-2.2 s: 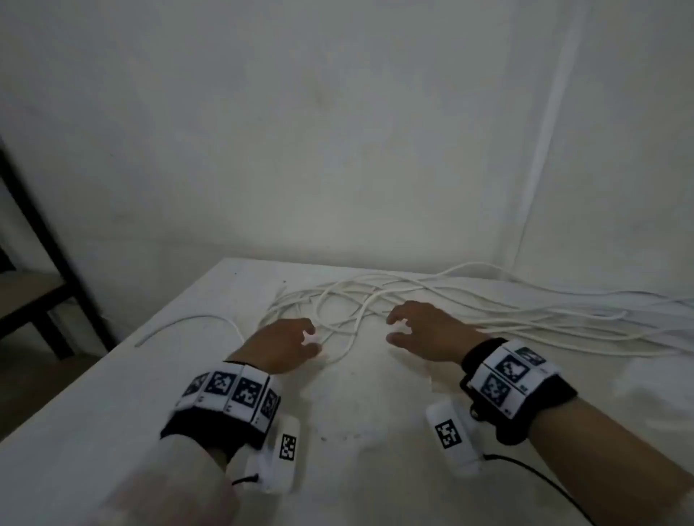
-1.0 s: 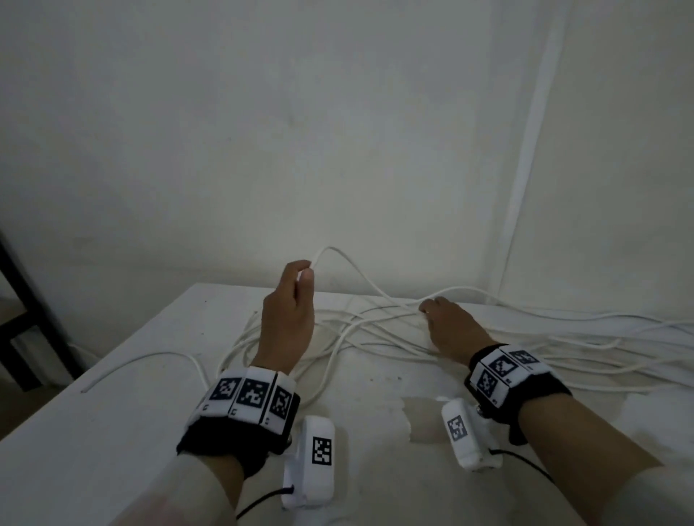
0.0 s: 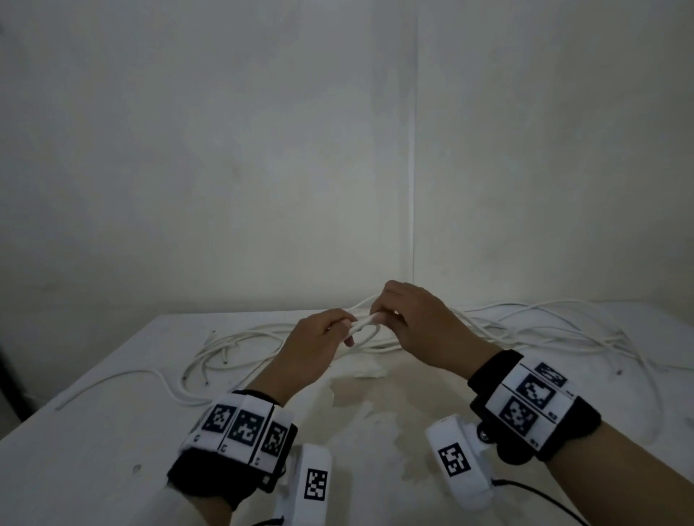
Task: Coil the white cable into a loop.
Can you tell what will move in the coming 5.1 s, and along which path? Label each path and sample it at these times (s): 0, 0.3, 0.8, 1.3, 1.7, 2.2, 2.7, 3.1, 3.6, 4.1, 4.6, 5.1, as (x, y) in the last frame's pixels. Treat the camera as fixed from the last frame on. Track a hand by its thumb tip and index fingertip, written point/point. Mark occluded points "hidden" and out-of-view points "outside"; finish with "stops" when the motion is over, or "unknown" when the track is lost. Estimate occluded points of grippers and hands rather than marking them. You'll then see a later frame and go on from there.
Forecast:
white cable: (365, 330) (366, 343) (370, 341) (367, 338) (371, 340) (383, 340) (376, 344) (374, 346) (389, 354) (393, 354) (381, 340) (324, 314)
left hand: (345, 316)/(359, 329) (365, 318)/(373, 337) (360, 307)/(369, 336) (361, 304)/(363, 319) (370, 303)/(367, 317) (350, 324)/(353, 328) (375, 331)/(364, 336) (355, 322)/(347, 326) (370, 322)/(365, 351) (364, 334)/(377, 363) (348, 312)/(364, 337) (274, 299)/(285, 318)
right hand: (367, 313)/(374, 324) (390, 300)/(385, 307) (388, 301)/(376, 316) (385, 300)/(375, 309) (380, 300)/(375, 316) (392, 299)/(390, 312) (391, 304)/(395, 318) (389, 313)/(395, 328) (402, 311)/(405, 327) (402, 310)/(404, 320) (396, 303)/(398, 313) (439, 301)/(434, 304)

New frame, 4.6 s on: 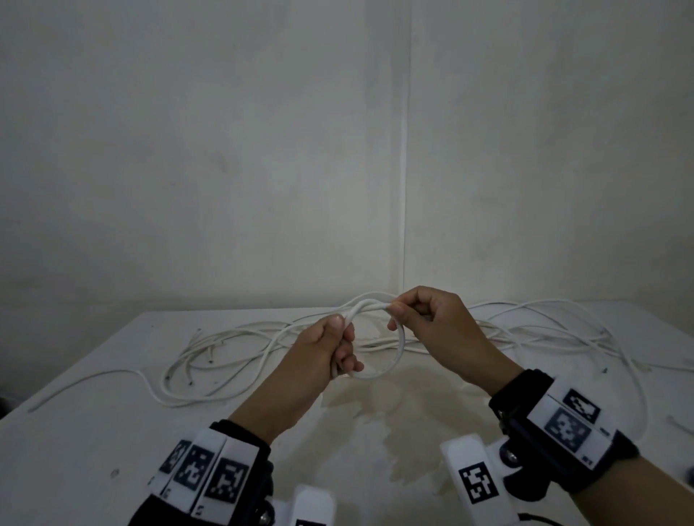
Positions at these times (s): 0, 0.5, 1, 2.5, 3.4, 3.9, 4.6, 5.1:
white cable: (371, 339) (312, 313) (291, 305) (349, 362) (292, 312) (236, 296) (333, 337) (361, 375)
left hand: (338, 311)/(354, 337) (261, 298)/(272, 317) (241, 290)/(252, 309) (330, 320)/(348, 356) (252, 287)/(261, 303) (201, 277)/(209, 289) (318, 318)/(331, 344) (350, 326)/(355, 363)
right hand: (387, 302)/(389, 312) (430, 300)/(425, 304) (405, 318)/(401, 320) (348, 318)/(347, 337) (391, 301)/(374, 301) (348, 351)/(347, 350) (324, 367)/(321, 367) (367, 319)/(363, 326)

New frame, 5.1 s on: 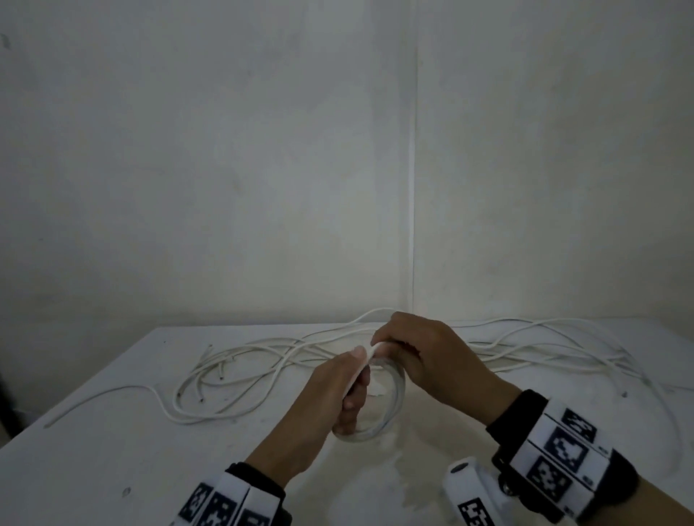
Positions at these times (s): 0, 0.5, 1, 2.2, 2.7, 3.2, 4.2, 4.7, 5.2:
white cable: (371, 395) (362, 367) (364, 370) (382, 396) (388, 390) (373, 378) (373, 376) (379, 380) (387, 389)
left hand: (360, 345)/(365, 383) (335, 325)/(331, 357) (332, 346)/(347, 378) (369, 333)/(361, 372) (366, 334)/(372, 380) (356, 325)/(350, 366) (350, 326)/(345, 363) (352, 329)/(351, 367) (356, 334)/(372, 371)
right hand: (377, 338)/(372, 345) (381, 326)/(374, 355) (383, 329)/(379, 355) (370, 338)/(367, 346) (392, 340)/(384, 346) (394, 329)/(382, 331) (375, 356)/(373, 376) (388, 346)/(381, 365) (380, 321)/(393, 364)

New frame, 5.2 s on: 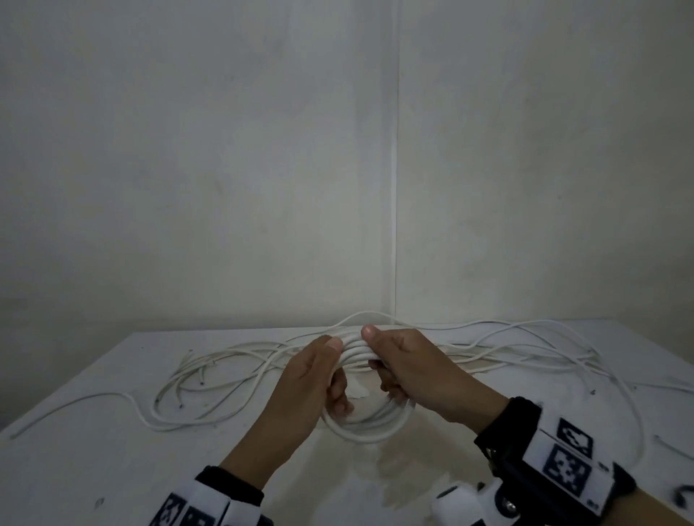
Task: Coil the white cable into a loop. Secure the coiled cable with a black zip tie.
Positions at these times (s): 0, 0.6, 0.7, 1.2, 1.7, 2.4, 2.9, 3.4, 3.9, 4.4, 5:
white cable: (367, 390) (364, 384) (352, 369) (358, 363) (371, 385) (375, 378) (374, 386) (385, 402) (430, 406) (528, 435) (555, 437)
left hand: (337, 336)/(352, 373) (326, 330)/(345, 366) (313, 324)/(333, 357) (315, 332)/(343, 343) (352, 336)/(359, 370) (337, 343)/(363, 368) (342, 334)/(352, 370) (368, 339)/(372, 385) (420, 349)/(420, 386) (512, 385)/(502, 413) (538, 387)/(531, 416)
right hand: (361, 323)/(373, 366) (368, 318)/(364, 357) (377, 325)/(352, 343) (384, 320)/(376, 346) (376, 321)/(376, 350) (379, 328)/(372, 344) (376, 335)/(377, 363) (376, 344)/(374, 359) (427, 347)/(423, 363) (566, 390)/(551, 393) outside

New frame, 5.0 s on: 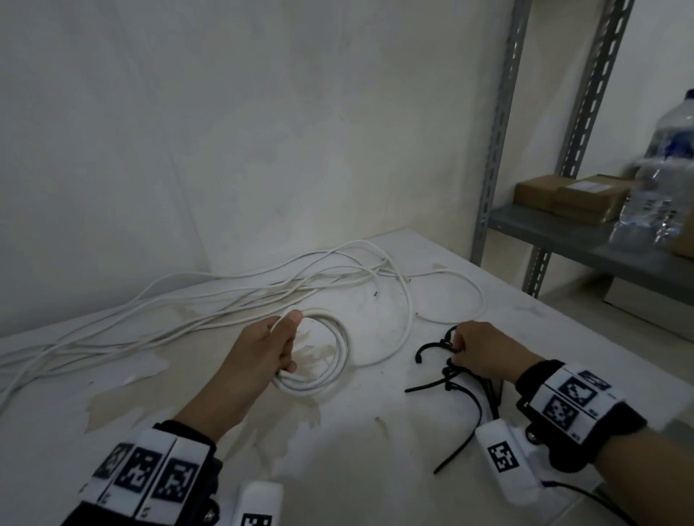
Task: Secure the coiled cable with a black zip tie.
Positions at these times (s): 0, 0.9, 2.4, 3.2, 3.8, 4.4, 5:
white cable: (309, 351) (207, 357) (117, 386) (103, 393) (103, 397) (121, 408) (107, 413)
black zip tie: (437, 346) (222, 369) (24, 346) (5, 357) (2, 345) (27, 370) (1, 357)
left hand: (296, 310)/(285, 340) (180, 318)/(191, 322) (81, 334)/(124, 323) (77, 337)/(113, 330) (86, 339)/(111, 329) (108, 344)/(131, 340) (113, 347)/(117, 365)
right hand: (450, 355)/(457, 351) (238, 364)/(240, 351) (105, 325)/(116, 365) (89, 345)/(100, 376) (81, 352)/(80, 373) (93, 324)/(87, 342) (79, 300)/(68, 317)

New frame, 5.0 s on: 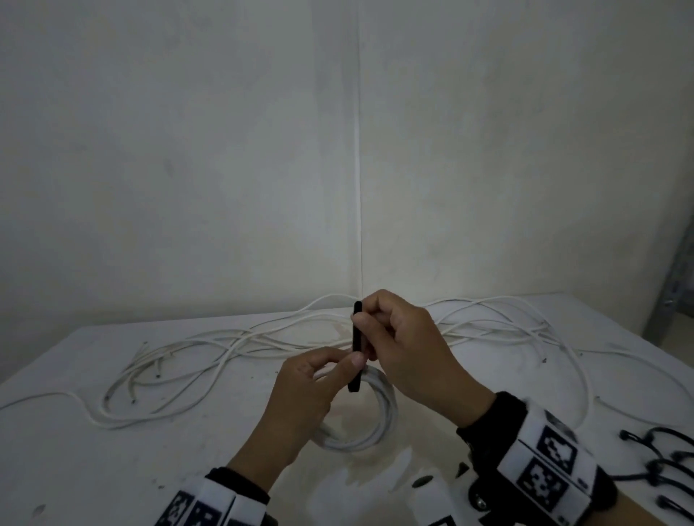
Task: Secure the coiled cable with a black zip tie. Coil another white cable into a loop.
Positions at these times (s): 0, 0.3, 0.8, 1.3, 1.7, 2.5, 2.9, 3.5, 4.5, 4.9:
white cable: (354, 408) (363, 416) (346, 383) (342, 382) (303, 424) (84, 513) outside outside outside outside
black zip tie: (357, 347) (374, 322) (346, 302) (348, 311) (282, 354) (116, 425) (22, 444) (14, 450) (9, 446) (9, 446)
white cable: (220, 365) (220, 365) (220, 365) (220, 365) (220, 365) (220, 365) (220, 365) (220, 365) (220, 365) (237, 356)
left hand: (359, 353)/(365, 370) (372, 360)/(375, 369) (345, 324)/(341, 342) (319, 348)/(339, 356) (293, 388)/(306, 391) (83, 467)/(100, 466) outside outside (163, 414)/(169, 406) (179, 376)/(177, 381)
right hand: (352, 311)/(357, 324) (374, 285)/(376, 300) (354, 343)/(340, 354) (360, 334)/(358, 362) (305, 368)/(309, 389) (129, 461)/(143, 431) (124, 463)/(146, 435) (176, 465)/(188, 436) (211, 404)/(212, 382) (198, 373)/(206, 379)

